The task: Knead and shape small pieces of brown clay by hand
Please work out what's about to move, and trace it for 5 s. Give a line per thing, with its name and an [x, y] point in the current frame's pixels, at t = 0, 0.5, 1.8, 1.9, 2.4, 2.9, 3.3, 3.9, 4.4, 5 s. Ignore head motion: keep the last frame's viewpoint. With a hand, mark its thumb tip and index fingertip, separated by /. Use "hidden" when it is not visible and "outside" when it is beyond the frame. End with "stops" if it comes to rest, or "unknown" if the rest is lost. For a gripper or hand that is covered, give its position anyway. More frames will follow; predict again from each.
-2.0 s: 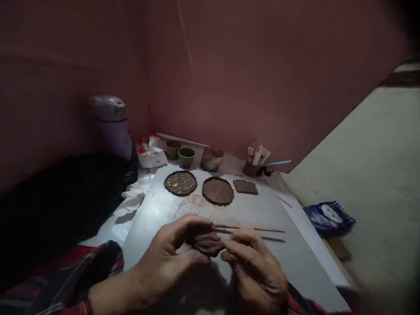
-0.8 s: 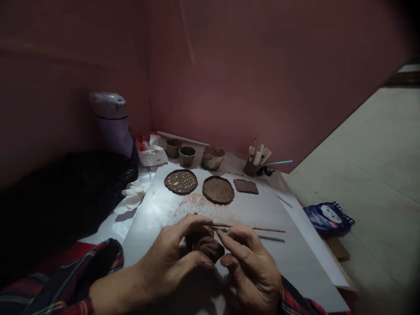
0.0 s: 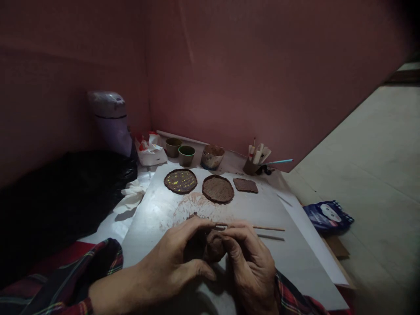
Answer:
lump of brown clay: [213, 246] [211, 247] [213, 253] [213, 249] [209, 240] [208, 244] [205, 247] [208, 257] stops
left hand: [212, 271]/[222, 236] [215, 257]/[222, 241] [220, 265]/[223, 240] [218, 256]/[220, 232] [209, 256]/[206, 231] [208, 255]/[217, 235] [211, 256]/[215, 244] [216, 265]/[225, 246] [219, 263]/[223, 255] [217, 255]/[220, 250]
right hand: [226, 237]/[220, 242] [223, 248]/[218, 232] [229, 250]/[219, 239] [236, 252]/[222, 232] [213, 257]/[217, 234] [218, 255]/[209, 234] [217, 255]/[210, 246] [221, 258]/[224, 238] [217, 261]/[216, 246] [219, 268]/[218, 245]

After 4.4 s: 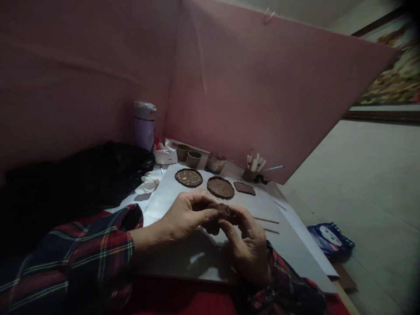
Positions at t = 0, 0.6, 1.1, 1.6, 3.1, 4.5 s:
left hand: [225, 211]/[228, 212] [224, 207]/[225, 210] [222, 213]/[225, 206] [221, 205]/[221, 207] [224, 223]/[228, 217] [218, 205]/[222, 201]
right hand: [222, 220]/[222, 211] [225, 223]/[223, 211] [225, 215]/[221, 208] [231, 215]/[226, 203] [223, 216]/[219, 206] [228, 214]/[218, 209]

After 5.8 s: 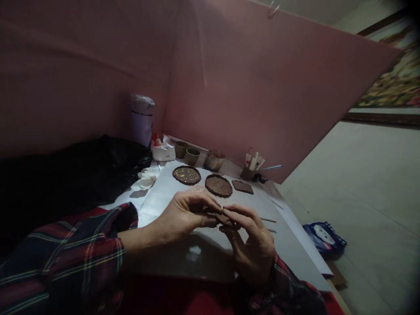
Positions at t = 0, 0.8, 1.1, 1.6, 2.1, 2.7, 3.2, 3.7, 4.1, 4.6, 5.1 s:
lump of brown clay: [218, 217] [219, 218] [218, 219] [220, 218] [219, 218] [222, 216] [220, 215] [222, 212] [224, 210] [218, 218] [218, 216]
left hand: [223, 221]/[223, 213] [222, 223]/[223, 212] [221, 224]/[223, 216] [221, 224]/[224, 214] [220, 220]/[226, 217] [221, 216]/[223, 209] [221, 213]/[222, 203] [221, 221]/[225, 211] [224, 219]/[225, 190] [222, 217]/[222, 204] [224, 215]/[223, 203]
right hand: [225, 223]/[223, 213] [225, 228]/[224, 215] [224, 230]/[225, 217] [221, 231]/[227, 208] [227, 222]/[224, 215] [233, 218]/[231, 211] [229, 220]/[227, 210] [231, 218]/[228, 209] [237, 217]/[235, 206] [242, 224]/[237, 203] [227, 217]/[224, 209]

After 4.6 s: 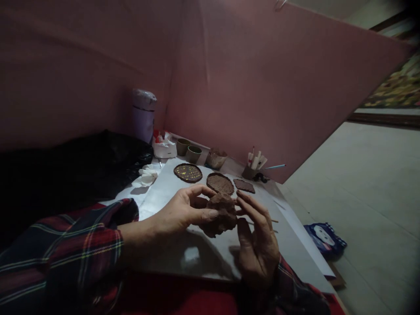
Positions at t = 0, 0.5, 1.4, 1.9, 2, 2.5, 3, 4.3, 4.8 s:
lump of brown clay: [220, 214] [220, 213] [222, 214] [214, 223] [215, 219] [217, 208] [218, 208] stops
left hand: [224, 213]/[224, 201] [225, 212]/[225, 200] [226, 217]/[232, 209] [220, 225]/[227, 222] [221, 226]/[231, 219] [225, 205]/[229, 208] [222, 209]/[229, 212] [221, 207]/[223, 210] [223, 204]/[222, 208]
right hand: [244, 221]/[239, 200] [228, 214]/[225, 206] [235, 215]/[232, 205] [226, 223]/[216, 217] [228, 220]/[218, 213] [231, 221]/[226, 199] [225, 216]/[223, 209] [228, 213]/[222, 209] [221, 217]/[226, 195]

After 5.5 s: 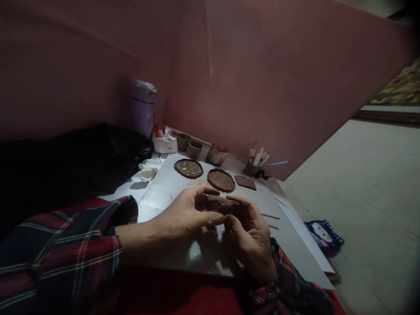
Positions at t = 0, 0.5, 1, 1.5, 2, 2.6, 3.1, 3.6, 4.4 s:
lump of brown clay: [220, 207] [220, 211] [220, 212] [223, 209] [219, 208] [220, 211] [221, 209] [223, 212] [227, 212]
left hand: [228, 218]/[223, 197] [226, 220]/[222, 202] [229, 220]/[227, 197] [226, 206]/[232, 200] [226, 213]/[233, 201] [226, 211]/[231, 207] [222, 214]/[231, 201] [227, 213]/[232, 209] [226, 209]/[230, 206]
right hand: [228, 213]/[228, 198] [229, 212]/[224, 203] [234, 206]/[230, 197] [241, 205]/[225, 199] [226, 210]/[221, 203] [225, 215]/[220, 203] [226, 214]/[227, 198] [227, 221]/[223, 200] [254, 221]/[240, 190]

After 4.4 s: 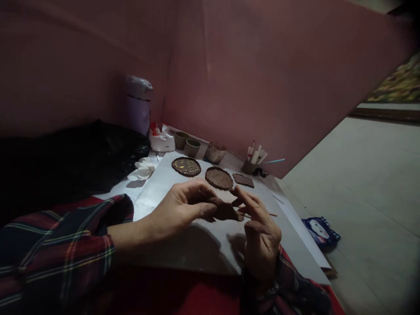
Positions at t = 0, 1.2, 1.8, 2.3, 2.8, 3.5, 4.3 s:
lump of brown clay: [224, 211] [220, 212] [217, 213] [220, 213] [218, 220] [222, 214] [223, 206]
left hand: [224, 207]/[227, 205] [221, 213]/[221, 212] [223, 218]/[223, 218] [225, 217]/[230, 207] [224, 219]/[228, 220] [218, 215]/[224, 216] [219, 209]/[226, 201]
right hand: [252, 219]/[238, 188] [229, 217]/[225, 205] [225, 219]/[219, 207] [238, 211]/[227, 206] [226, 213]/[220, 217] [236, 206]/[225, 209] [224, 211]/[225, 202]

